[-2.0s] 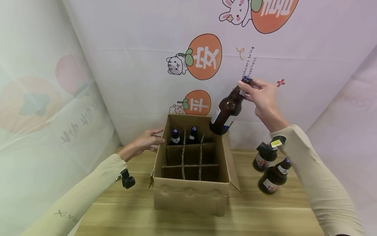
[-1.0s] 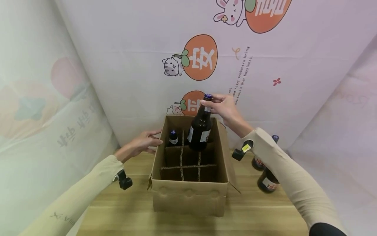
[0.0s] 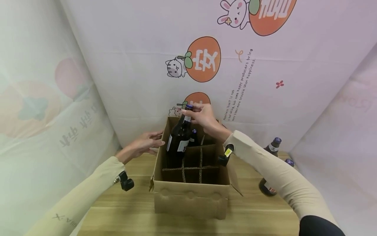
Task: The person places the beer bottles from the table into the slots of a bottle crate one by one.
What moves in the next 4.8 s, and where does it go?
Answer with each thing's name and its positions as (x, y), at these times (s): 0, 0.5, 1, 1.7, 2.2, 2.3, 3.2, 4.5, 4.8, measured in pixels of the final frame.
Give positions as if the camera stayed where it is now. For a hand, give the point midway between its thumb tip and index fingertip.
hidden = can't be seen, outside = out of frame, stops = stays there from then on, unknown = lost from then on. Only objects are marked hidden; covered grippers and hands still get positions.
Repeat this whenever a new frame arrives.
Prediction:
brown beer bottle with blue cap: (180, 136) (175, 147) (174, 155) (173, 160) stops
right hand: (188, 107) (178, 122) (174, 143) (174, 154) (173, 153) (174, 153) (181, 143) (208, 134) (212, 133)

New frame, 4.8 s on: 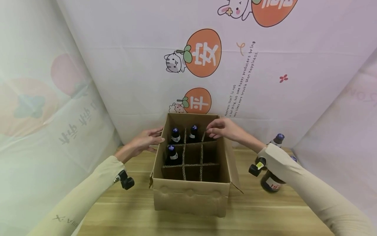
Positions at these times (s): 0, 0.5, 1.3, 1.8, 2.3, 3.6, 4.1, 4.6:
brown beer bottle with blue cap: (273, 182) (273, 182) (273, 182) (273, 182) hidden (248, 159) stops
right hand: (212, 130) (224, 125) (258, 122) (274, 133) unknown

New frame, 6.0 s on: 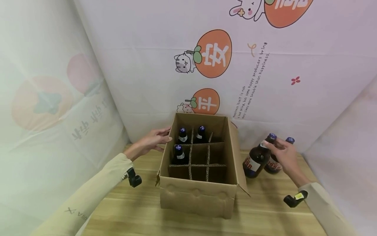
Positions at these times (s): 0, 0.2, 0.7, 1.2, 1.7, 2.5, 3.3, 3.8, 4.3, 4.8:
brown beer bottle with blue cap: (258, 158) (259, 157) (261, 152) (263, 145) (268, 133) (262, 116) (246, 112) (238, 115) (223, 121) (206, 131)
right hand: (271, 140) (271, 139) (274, 132) (277, 122) (284, 109) (282, 91) (265, 86) (254, 86) (234, 93) (212, 106)

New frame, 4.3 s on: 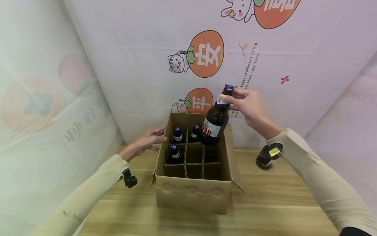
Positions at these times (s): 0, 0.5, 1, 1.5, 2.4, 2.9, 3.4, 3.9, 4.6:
brown beer bottle with blue cap: (216, 119) (200, 130) (197, 139) (195, 140) (195, 146) (195, 153) stops
right hand: (227, 92) (206, 105) (201, 115) (198, 120) (200, 132) (200, 141) (197, 151) (193, 147) (197, 140)

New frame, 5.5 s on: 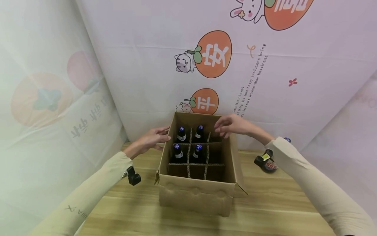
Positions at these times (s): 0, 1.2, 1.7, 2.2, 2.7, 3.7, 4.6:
right hand: (221, 130) (256, 130) (269, 132) (279, 132) (286, 134) (283, 142) (284, 142)

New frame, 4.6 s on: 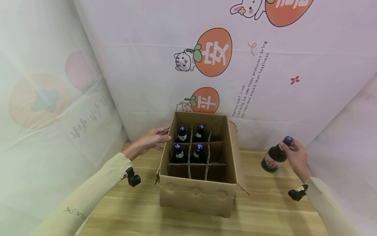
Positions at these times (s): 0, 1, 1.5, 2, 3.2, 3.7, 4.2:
brown beer bottle with blue cap: (276, 156) (272, 157) (270, 157) (270, 153) (267, 134) (263, 122) (261, 113)
right hand: (286, 141) (284, 141) (284, 139) (284, 135) (286, 114) (287, 100) (283, 88)

